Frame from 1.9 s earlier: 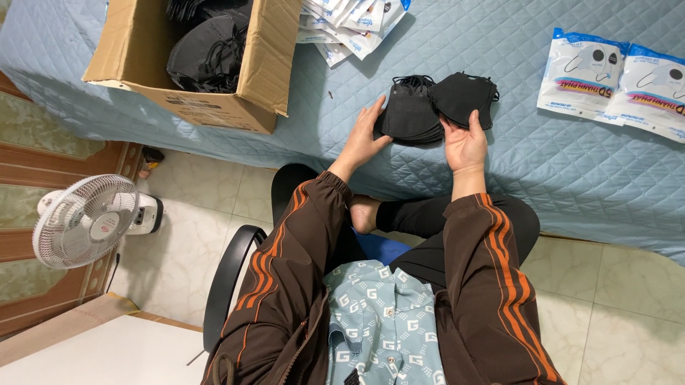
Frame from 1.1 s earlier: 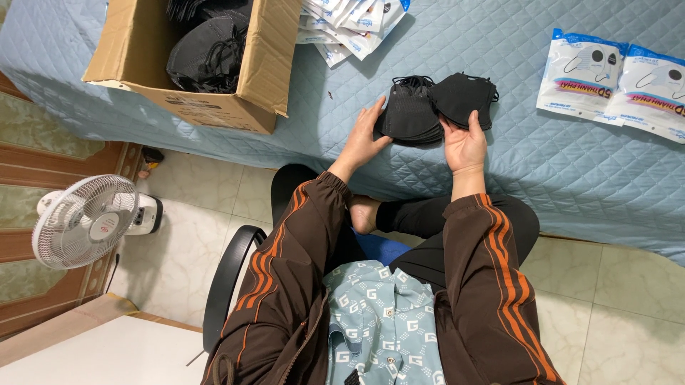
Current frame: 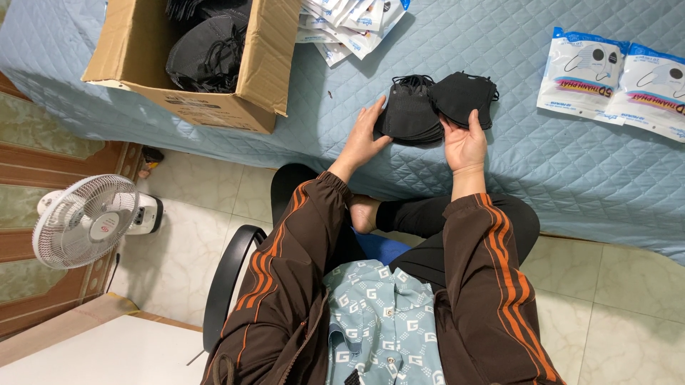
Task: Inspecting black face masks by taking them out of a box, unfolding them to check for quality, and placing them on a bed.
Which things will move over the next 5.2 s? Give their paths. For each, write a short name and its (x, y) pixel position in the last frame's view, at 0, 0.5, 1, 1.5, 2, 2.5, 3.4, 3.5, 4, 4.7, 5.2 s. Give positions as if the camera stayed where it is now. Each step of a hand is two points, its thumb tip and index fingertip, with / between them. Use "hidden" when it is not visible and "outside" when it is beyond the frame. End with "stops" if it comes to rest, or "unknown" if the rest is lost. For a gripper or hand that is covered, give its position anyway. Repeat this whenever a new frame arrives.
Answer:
bunch of black face masks: (463, 98) (462, 98) (462, 99) (461, 100) (461, 99) (469, 97) (402, 156) (403, 158) (432, 162) (475, 154) (485, 139)
black face mask: hidden hidden hidden hidden hidden hidden hidden hidden (406, 150) (384, 123) (412, 103)
left hand: (391, 138)/(385, 94) (391, 139)/(385, 94) (390, 139)/(385, 95) (390, 140)/(385, 95) (391, 139)/(385, 96) (393, 144)/(369, 100) (373, 162)/(372, 149) (371, 163)/(368, 151) (377, 162)/(379, 175) (356, 133)/(357, 119) (386, 114)/(385, 98)
right hand: (478, 106)/(469, 96) (477, 107)/(469, 96) (477, 106)/(468, 97) (475, 108)/(468, 98) (475, 107)/(467, 97) (479, 105)/(470, 104) (422, 156)/(409, 156) (423, 161)/(413, 159) (439, 170)/(431, 163) (486, 161)/(477, 160) (498, 149)/(485, 146)

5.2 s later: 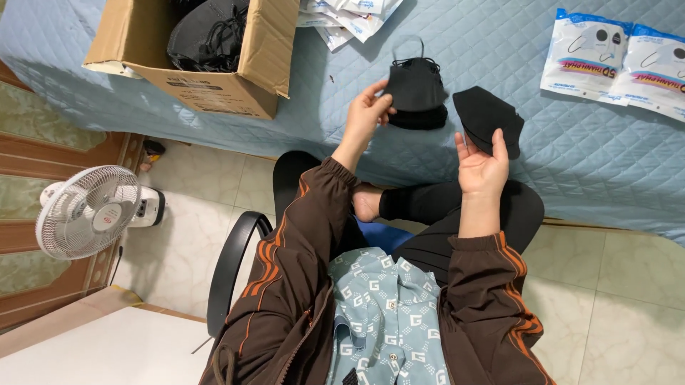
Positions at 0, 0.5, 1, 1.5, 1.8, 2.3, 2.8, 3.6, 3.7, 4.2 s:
bunch of black face masks: (488, 120) (464, 89) (455, 95) (461, 96) stops
left hand: (388, 96)/(387, 80) (402, 107)/(385, 75) (415, 105)/(397, 69) (404, 102)/(382, 69) (406, 108)/(381, 68) (406, 110)/(381, 70) (406, 111)/(382, 70) (403, 114)/(380, 72) (402, 115)/(378, 73) (396, 123)/(370, 82)
right hand: (502, 129)/(489, 127) (479, 96)/(472, 90) (471, 98)/(464, 88) (479, 101)/(472, 91) stops

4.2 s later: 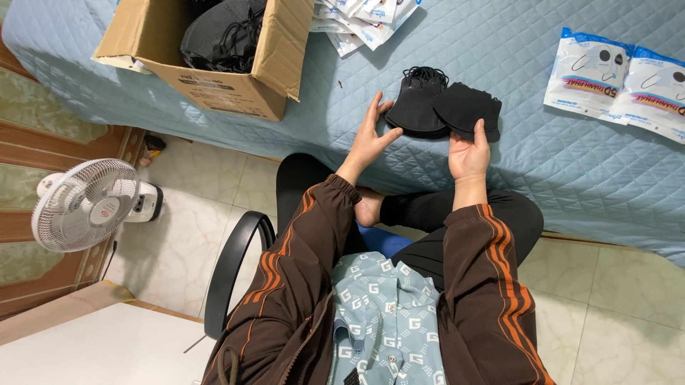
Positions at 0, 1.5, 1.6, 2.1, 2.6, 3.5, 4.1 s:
bunch of black face masks: (468, 110) (415, 136) (415, 136) (432, 140) (487, 101) stops
black face mask: hidden (407, 131) (408, 131) (407, 130) (374, 113) (425, 105) (429, 103)
left hand: (402, 132)/(379, 90) (390, 135)/(392, 134) (389, 135)/(391, 135) (386, 133)/(387, 131) (354, 121)/(357, 113) (401, 117)/(391, 88) (401, 114)/(393, 87)
right hand: (486, 116)/(478, 107) (446, 141)/(427, 138) (442, 143)/(427, 141) (437, 144)/(429, 145) (503, 109)/(491, 110) stops

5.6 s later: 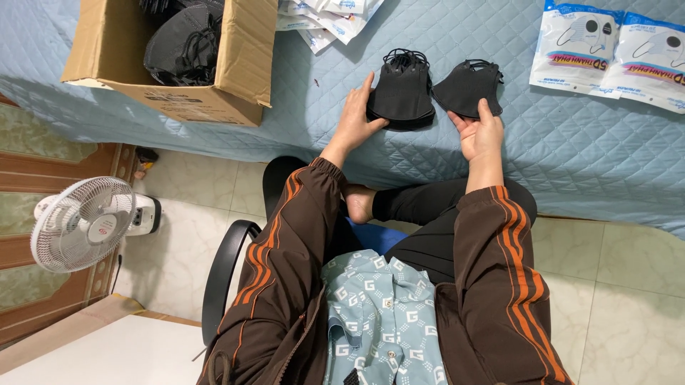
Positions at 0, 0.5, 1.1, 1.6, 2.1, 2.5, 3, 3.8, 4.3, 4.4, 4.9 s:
bunch of black face masks: (468, 91) (467, 91) (469, 94) (424, 114) (392, 131) (423, 131) (477, 121) (443, 123) (439, 131) (440, 133) (463, 134)
black face mask: hidden hidden hidden hidden (352, 152) (372, 142) (384, 83) (388, 107) stops
black face mask: hidden hidden hidden hidden hidden hidden hidden (430, 119) (410, 120) (403, 111) (403, 88)
right hand: (483, 96)/(477, 99) (482, 96)/(476, 99) (485, 99)/(477, 101) (440, 120)/(441, 124) (405, 136)/(399, 137) (421, 138)/(417, 139) (489, 134)/(483, 135) (457, 134)/(453, 140) (445, 134)/(434, 138) (455, 134)/(438, 138) (477, 141)/(469, 138)

